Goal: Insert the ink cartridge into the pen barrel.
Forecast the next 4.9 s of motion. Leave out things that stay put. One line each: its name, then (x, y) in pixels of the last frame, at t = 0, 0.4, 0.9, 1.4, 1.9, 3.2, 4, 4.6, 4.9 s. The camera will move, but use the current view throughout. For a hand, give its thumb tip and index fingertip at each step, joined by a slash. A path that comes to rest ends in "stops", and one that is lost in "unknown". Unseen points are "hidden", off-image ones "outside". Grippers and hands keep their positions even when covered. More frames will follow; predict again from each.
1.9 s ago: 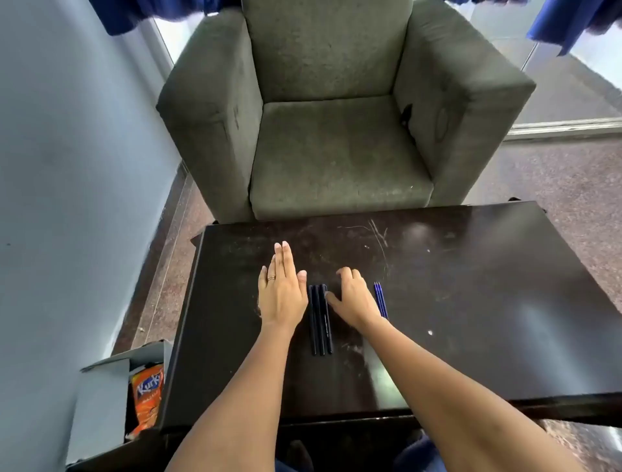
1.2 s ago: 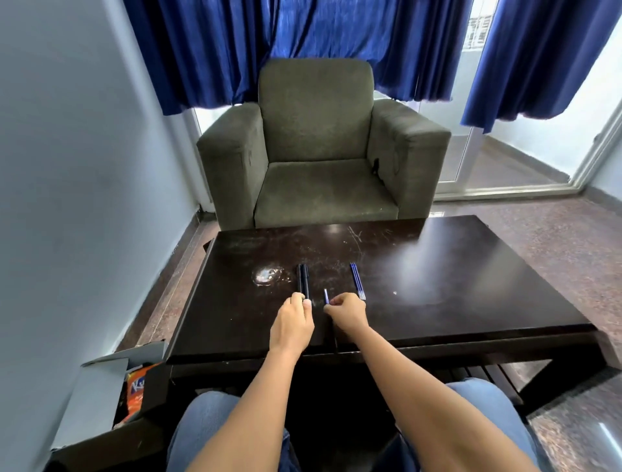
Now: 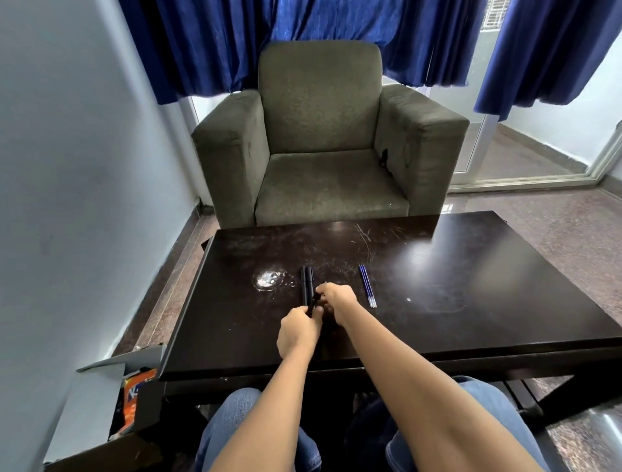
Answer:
black pen barrel: (310, 310) (300, 302) (312, 298) (325, 289) (330, 278) (314, 274) (317, 271) (302, 276) (303, 275)
black pen grip with blue tip: hidden (299, 289) (315, 287) (334, 265) (346, 261) (322, 257) (331, 243) (332, 293) (327, 294)
blue ink cartridge: hidden hidden hidden hidden hidden hidden (322, 258) (309, 256) (310, 255)
left hand: (319, 304)/(315, 315) (298, 306)/(312, 311) (316, 291)/(323, 304) (326, 275)/(332, 291) (329, 270)/(343, 289) (318, 266)/(331, 277) (315, 267)/(325, 268) (297, 272)/(312, 274) (298, 273)/(312, 273)
right hand: (316, 292)/(316, 297) (318, 298)/(333, 298) (315, 274)/(317, 289) (325, 267)/(320, 269) (333, 261)/(326, 261) (318, 255)/(316, 254) (335, 245)/(332, 238) (336, 299)/(337, 301) (333, 294)/(331, 294)

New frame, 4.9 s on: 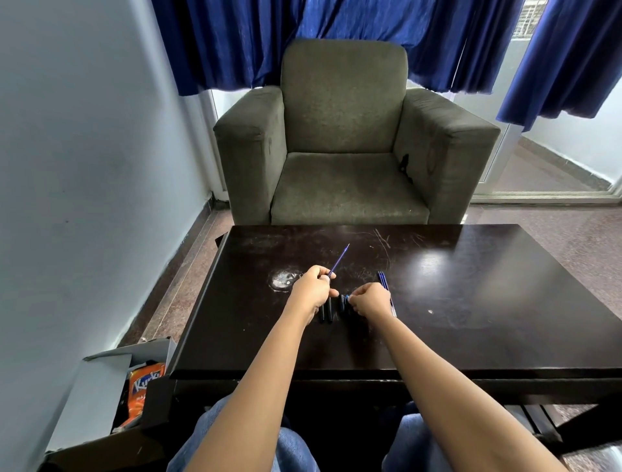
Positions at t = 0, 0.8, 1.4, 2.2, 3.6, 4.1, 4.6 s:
black pen barrel: (325, 279) (328, 279) (320, 266) (322, 261) stops
black pen grip with blue tip: (350, 301) (374, 293) stops
blue ink cartridge: (339, 260) (371, 246) (327, 241) (325, 246) (342, 249) stops
blue ink cartridge: (385, 282) (385, 282) (385, 282) (385, 282) (387, 288) (392, 245) (348, 228)
left hand: (319, 276)/(333, 278) (323, 275)/(337, 276) (313, 266)/(328, 270) (315, 259)/(330, 265) (316, 263)/(331, 269) (322, 262)/(336, 268) (324, 255)/(341, 262)
right hand: (352, 301)/(350, 301) (363, 252)/(360, 245) (346, 254)/(337, 253) (347, 256)/(335, 254) (381, 293)/(393, 290) (386, 250)/(388, 253) (352, 220)/(350, 224)

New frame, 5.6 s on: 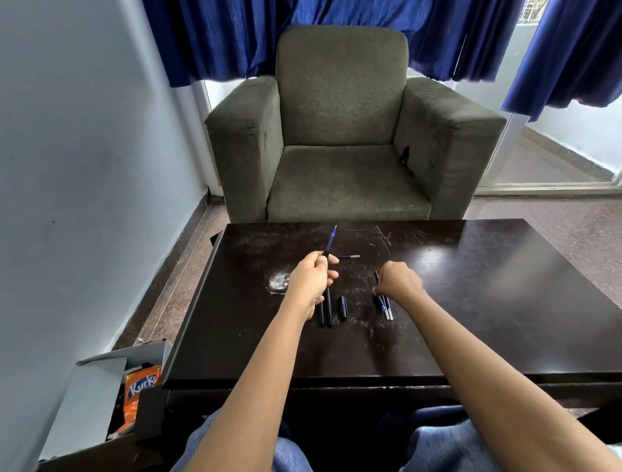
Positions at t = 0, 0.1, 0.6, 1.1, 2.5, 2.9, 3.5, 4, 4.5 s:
black pen barrel: (324, 259) (325, 258) (327, 258) (326, 259) (334, 262) (334, 261) (340, 257) (340, 251) (339, 252)
black pen grip with blue tip: (379, 304) (379, 304) (376, 304) (376, 305) (369, 223) (362, 228) (358, 233) stops
blue ink cartridge: (331, 239) (332, 240) (335, 241) (335, 241) (348, 245) (348, 245) hidden hidden hidden
left hand: (319, 255)/(337, 260) (320, 256)/(338, 260) (321, 256)/(338, 261) (322, 256)/(339, 261) (333, 258)/(348, 261) (333, 256)/(347, 259) (342, 253)/(350, 264) (342, 243)/(346, 250) (335, 240)/(349, 250)
right hand: (378, 292)/(383, 286) (380, 293)/(383, 285) (370, 298)/(380, 285) (378, 300)/(383, 288) (363, 226)/(365, 226) (357, 231)/(356, 231) (353, 237)/(354, 237) (352, 231)/(352, 233) (352, 228)/(347, 220)

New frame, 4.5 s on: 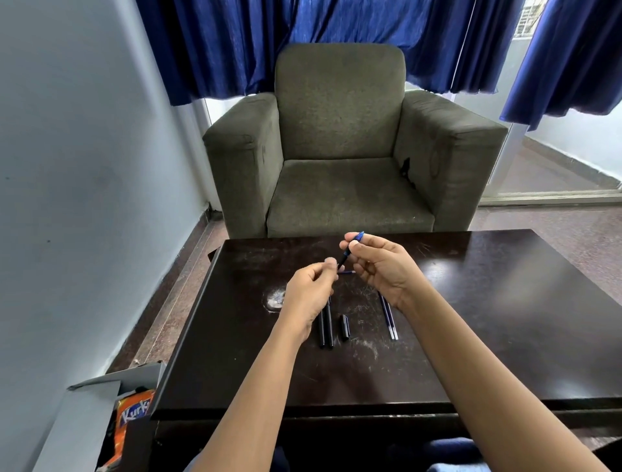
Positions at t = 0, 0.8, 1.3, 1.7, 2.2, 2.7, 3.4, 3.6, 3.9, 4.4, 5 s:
black pen barrel: (336, 270) (336, 279) (336, 275) (332, 272) (334, 270) (332, 274) (317, 272) (316, 271) (321, 271) (337, 274) (329, 273)
black pen cap: (344, 327) (344, 327) (344, 327) (344, 327) (344, 327) (344, 327) (344, 318) (344, 327) (354, 268) (362, 241) (345, 254)
black pen grip with blue tip: (353, 245) (353, 249) (351, 250) (347, 249) (349, 250) (345, 254) (329, 251) (330, 252) (335, 252) (350, 259) hidden
left hand: (331, 257)/(347, 267) (332, 257)/(347, 273) (339, 262)/(350, 276) (337, 264)/(351, 273) (336, 262)/(348, 273) (334, 268)/(345, 282) (317, 266)/(331, 277) (317, 266)/(331, 278) (321, 267)/(334, 279) (334, 271)/(346, 282) (330, 266)/(342, 281)
right hand: (349, 244)/(344, 236) (345, 244)/(347, 244) (342, 245)/(344, 248) (349, 245)/(334, 241) (340, 242)/(340, 254) (341, 253)/(335, 250) (339, 325)/(336, 310) (345, 334)/(342, 331) (354, 259)/(355, 253) (366, 232)/(369, 225) (342, 250)/(343, 242)

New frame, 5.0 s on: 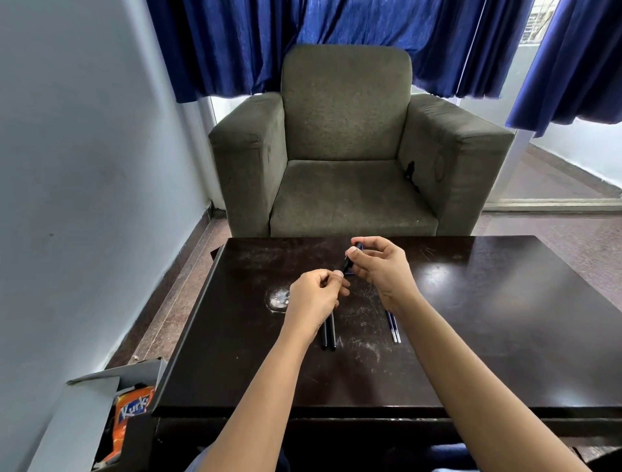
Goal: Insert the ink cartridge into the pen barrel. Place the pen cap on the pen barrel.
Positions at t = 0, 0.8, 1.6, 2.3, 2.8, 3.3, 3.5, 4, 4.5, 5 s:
black pen barrel: (339, 273) (350, 274) (357, 290) (368, 312) (366, 329) stops
black pen cap: (353, 255) (354, 253) (344, 258) (359, 295) stops
black pen with blue tip: (331, 330) (331, 330) (331, 330) (331, 330) (331, 330) (340, 314) (343, 313) (330, 278) (351, 279) (359, 285)
black pen cap: hidden hidden hidden (332, 298) (332, 298) (333, 299) (336, 300) (309, 254) (354, 265) (356, 261)
left hand: (337, 267)/(348, 282) (342, 268)/(347, 281) (328, 263)/(321, 271) (328, 268)/(323, 274) (326, 266)/(322, 272) (326, 267)/(322, 272) (325, 268)/(322, 273) (317, 262)/(326, 274) (341, 269)/(343, 287) (343, 267)/(336, 297)
right hand: (350, 250)/(350, 243) (351, 253)/(350, 242) (343, 308)/(352, 312) (370, 327)/(371, 318) (339, 320)/(340, 313) (333, 342)/(334, 335) (343, 339)/(338, 335) (321, 314)/(329, 300) (340, 258)/(350, 276) (341, 256)/(345, 271)

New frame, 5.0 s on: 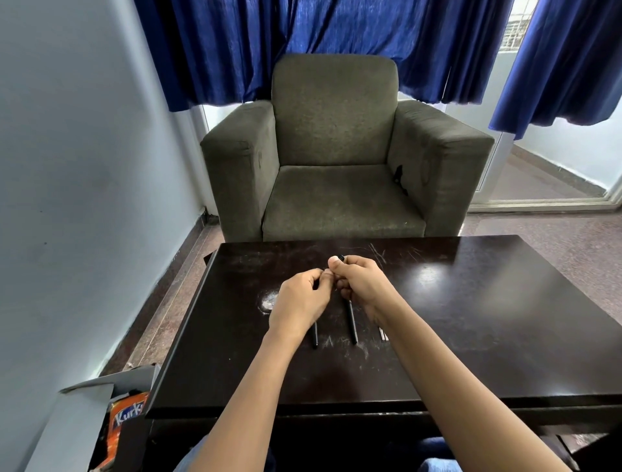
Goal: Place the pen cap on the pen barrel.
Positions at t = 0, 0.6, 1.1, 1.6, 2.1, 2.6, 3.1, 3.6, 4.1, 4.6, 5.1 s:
black pen with blue tip: (325, 277) (320, 284) (310, 276) (308, 275) (314, 277) (322, 276) (315, 270) stops
black pen cap: (339, 261) (350, 261) (331, 324) (336, 333) stops
left hand: (329, 267)/(322, 296) (322, 275)/(329, 298) (305, 273)/(316, 283) (306, 274)/(311, 284) (321, 272)/(326, 273) (323, 272)/(323, 294) (313, 260)/(326, 281) (313, 268)/(325, 285) (312, 269)/(323, 286) (312, 271)/(323, 285) (314, 270)/(323, 279)
right hand: (327, 257)/(331, 272) (350, 253)/(343, 256) (330, 322)/(341, 316) (331, 292)/(337, 297) (324, 249)/(336, 282) (328, 259)/(338, 275) (318, 244)/(323, 269) (311, 257)/(311, 261) (323, 268)/(312, 257) (316, 262)/(312, 259) (315, 262)/(315, 262)

